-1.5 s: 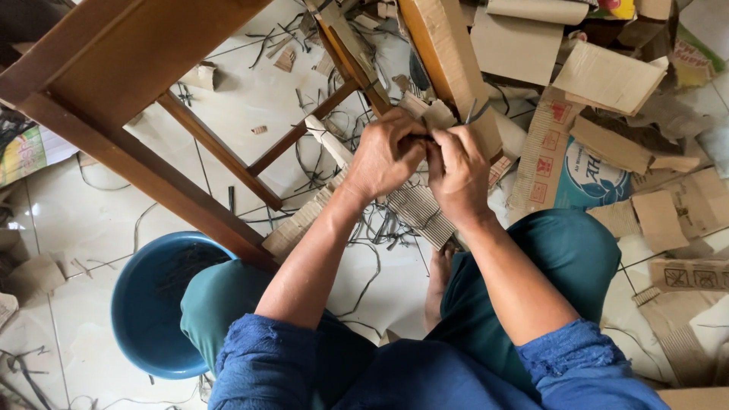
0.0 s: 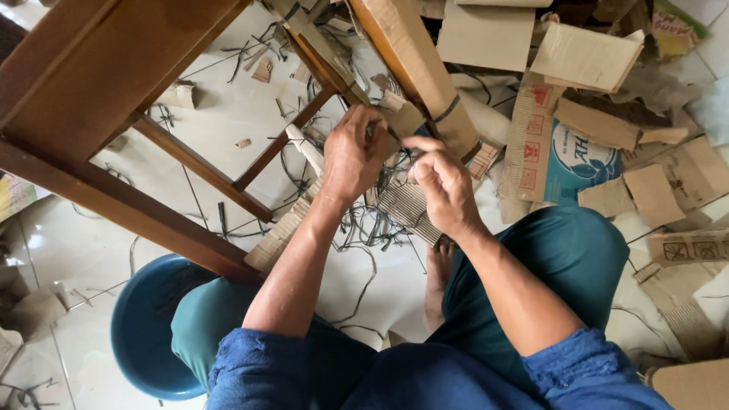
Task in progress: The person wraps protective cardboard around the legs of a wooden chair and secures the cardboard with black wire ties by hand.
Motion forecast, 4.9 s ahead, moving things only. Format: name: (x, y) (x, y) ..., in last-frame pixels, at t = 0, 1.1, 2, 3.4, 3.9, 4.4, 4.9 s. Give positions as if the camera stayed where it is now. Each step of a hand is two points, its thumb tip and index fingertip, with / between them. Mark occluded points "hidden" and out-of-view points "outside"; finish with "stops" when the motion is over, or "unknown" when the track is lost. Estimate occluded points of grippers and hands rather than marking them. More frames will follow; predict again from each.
black wire tie: (395, 138) (417, 136) (390, 117) (400, 118) (401, 113) (397, 111) (395, 113)
left hand: (382, 131)/(382, 129) (411, 137)/(409, 135) (395, 136)/(394, 132) (394, 136)/(399, 108) (398, 133)/(398, 133) stops
right hand: (416, 161)/(414, 179) (435, 141)/(428, 151) (403, 139)/(402, 126) (401, 131)/(398, 131) (407, 136)/(401, 137) stops

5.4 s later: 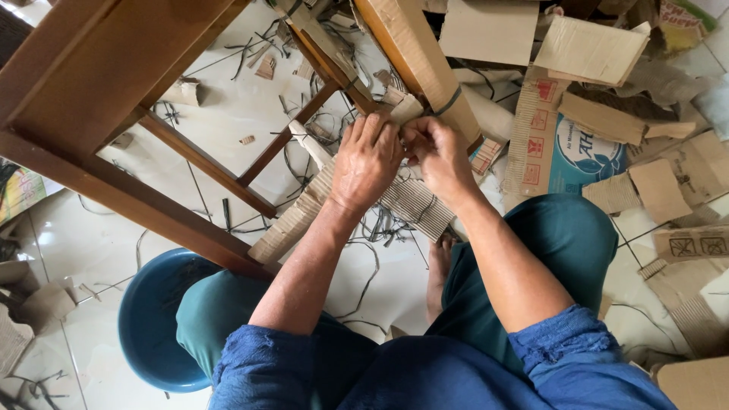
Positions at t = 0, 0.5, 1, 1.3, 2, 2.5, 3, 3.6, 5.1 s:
black wire tie: (402, 132) (402, 133) (401, 135) (408, 132) (399, 108) stops
black wire tie: hidden hidden hidden hidden hidden hidden hidden (376, 216) (345, 213)
left hand: (395, 134)/(394, 132) (393, 136)/(392, 138) (388, 134)/(385, 137) (383, 130)/(385, 134) (330, 182)/(343, 153) (325, 200)/(294, 155) (326, 200)/(299, 157) (328, 200)/(300, 155) (334, 200)/(339, 184)
right hand: (410, 137)/(403, 137) (410, 133)/(405, 134) (419, 128)/(412, 137) (421, 140)/(420, 149) (398, 214)/(392, 219) (378, 291)/(383, 294) (378, 215)/(377, 214) (388, 219)/(375, 214) (350, 214)/(340, 211)

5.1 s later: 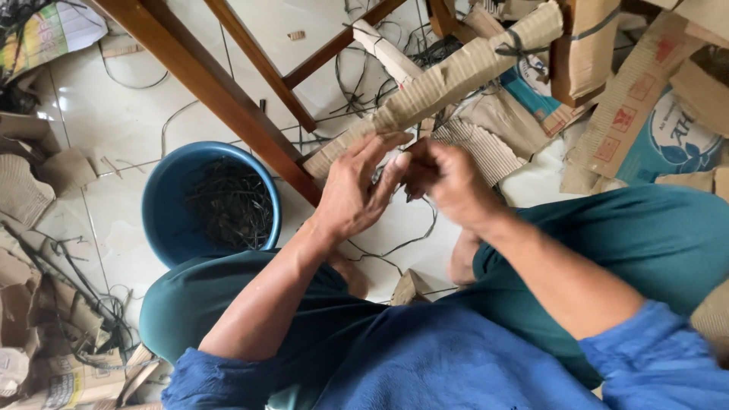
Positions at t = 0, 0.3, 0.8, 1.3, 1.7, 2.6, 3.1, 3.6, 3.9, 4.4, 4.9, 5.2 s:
black wire tie: (407, 173) (433, 167) (463, 109) (438, 142) (439, 148) (426, 141) (432, 142) (425, 137) (433, 135) (429, 137) (432, 141) (435, 143)
left hand: (405, 158)/(413, 138) (425, 178)/(426, 176) (430, 173)/(429, 128) (441, 149)/(445, 162) (434, 153)/(430, 162) (431, 132)/(433, 150) (439, 149)/(429, 156) (435, 148)/(427, 153) (448, 137)/(447, 142) (432, 146)/(436, 147) (442, 151)/(436, 153) (442, 141)/(440, 147)
right hand: (407, 173)/(397, 167) (444, 125)/(442, 131) (454, 122)/(457, 131) (445, 143)/(433, 105) (449, 136)/(456, 153) (427, 159)/(431, 164) (443, 132)/(440, 145) (436, 132)/(434, 134) (439, 131)/(431, 137) (441, 131)/(440, 132) (444, 128)/(444, 133) (443, 136)/(423, 117)

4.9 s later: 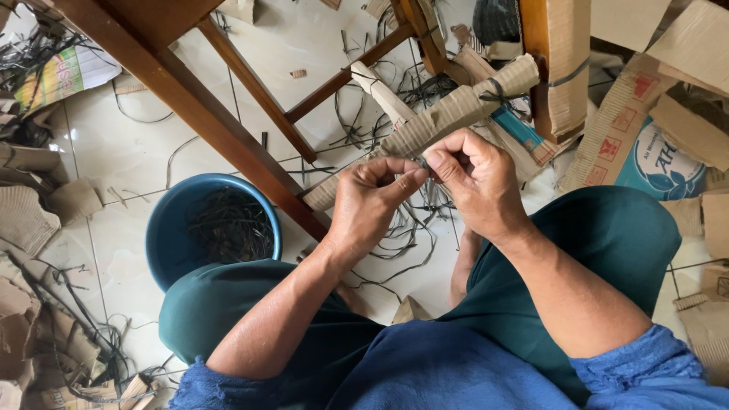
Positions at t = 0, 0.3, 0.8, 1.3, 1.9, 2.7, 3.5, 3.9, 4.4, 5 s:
black wire tie: (421, 164) (423, 166) (409, 175) (411, 164) (438, 165) (406, 183) (369, 170) (366, 166) (359, 164) (338, 136)
left hand: (430, 174)/(425, 175) (429, 165)/(428, 169) (404, 158)/(410, 150) (388, 159)/(382, 134) (393, 181)/(397, 181) (389, 185)/(388, 175) (366, 158)/(366, 151) (369, 151)/(360, 145) (363, 150)/(362, 155) (339, 133)/(337, 143)
right hand: (432, 152)/(432, 157) (430, 160)/(411, 143) (418, 166)/(418, 170) (446, 151)/(449, 168) (498, 136)/(490, 163) (428, 181)/(426, 192) (376, 181)/(372, 174) (368, 177)/(361, 169) (362, 172)/(374, 201) (371, 172)/(380, 187)

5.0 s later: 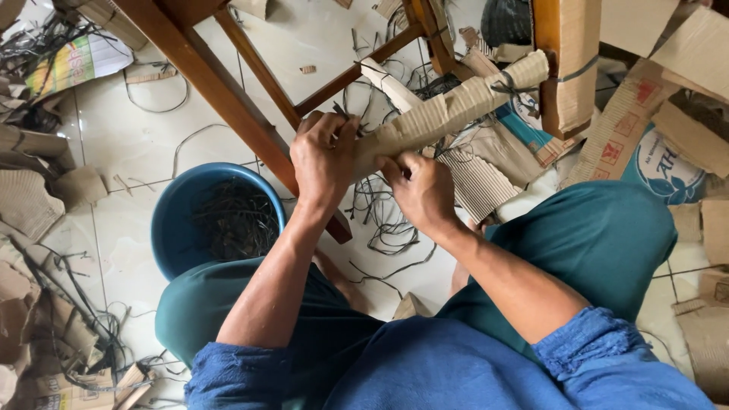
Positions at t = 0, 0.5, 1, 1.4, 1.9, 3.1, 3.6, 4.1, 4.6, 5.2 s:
black wire tie: (351, 125) (362, 125) (374, 131) (389, 145) (395, 149) (389, 156) (389, 156) (385, 161) (387, 157) (386, 154)
left hand: (352, 123)/(350, 132) (373, 132)/(370, 148) (390, 149)/(384, 140) (394, 164)/(398, 159) (391, 151)/(390, 154) (393, 172)/(384, 165) (366, 151)/(366, 157) (364, 146)/(364, 154) (367, 143)/(369, 145) (371, 150)/(371, 149)
right hand: (381, 162)/(389, 178) (376, 162)/(379, 153) (394, 160)/(386, 140) (395, 150)/(387, 137) (405, 153)/(407, 156) (393, 152)/(381, 152) (422, 168)/(414, 178) (422, 194)/(407, 188) (421, 180)/(403, 180) (421, 155)/(404, 153)

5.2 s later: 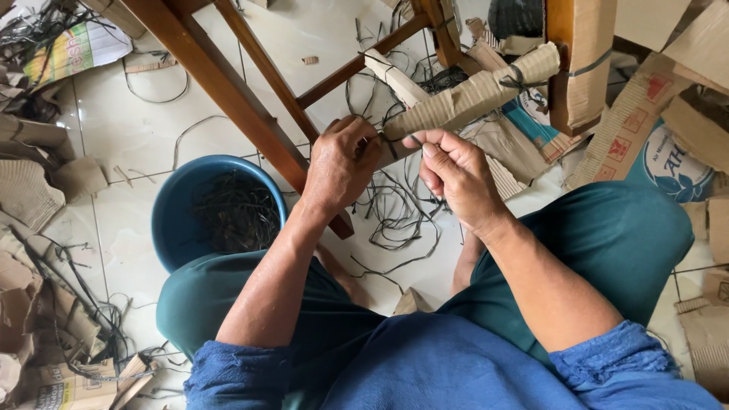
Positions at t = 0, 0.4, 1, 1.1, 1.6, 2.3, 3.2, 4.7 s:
black wire tie: (391, 146) (392, 149) (388, 148) (387, 149) (389, 158) (392, 163) (409, 158) (404, 152)
left hand: (375, 142)/(375, 141) (382, 142)/(382, 144) (363, 131)/(372, 130) (362, 132)/(372, 131) (373, 137)/(384, 139) (393, 144)/(399, 141) (394, 162)/(395, 160) (395, 160)/(399, 154)
right hand: (427, 148)/(408, 145) (420, 175)/(401, 170) (419, 179)/(396, 173) (420, 182)/(399, 174) (421, 187)/(401, 185) (409, 195)/(400, 202) (398, 142)/(391, 132) (406, 144)/(403, 142)

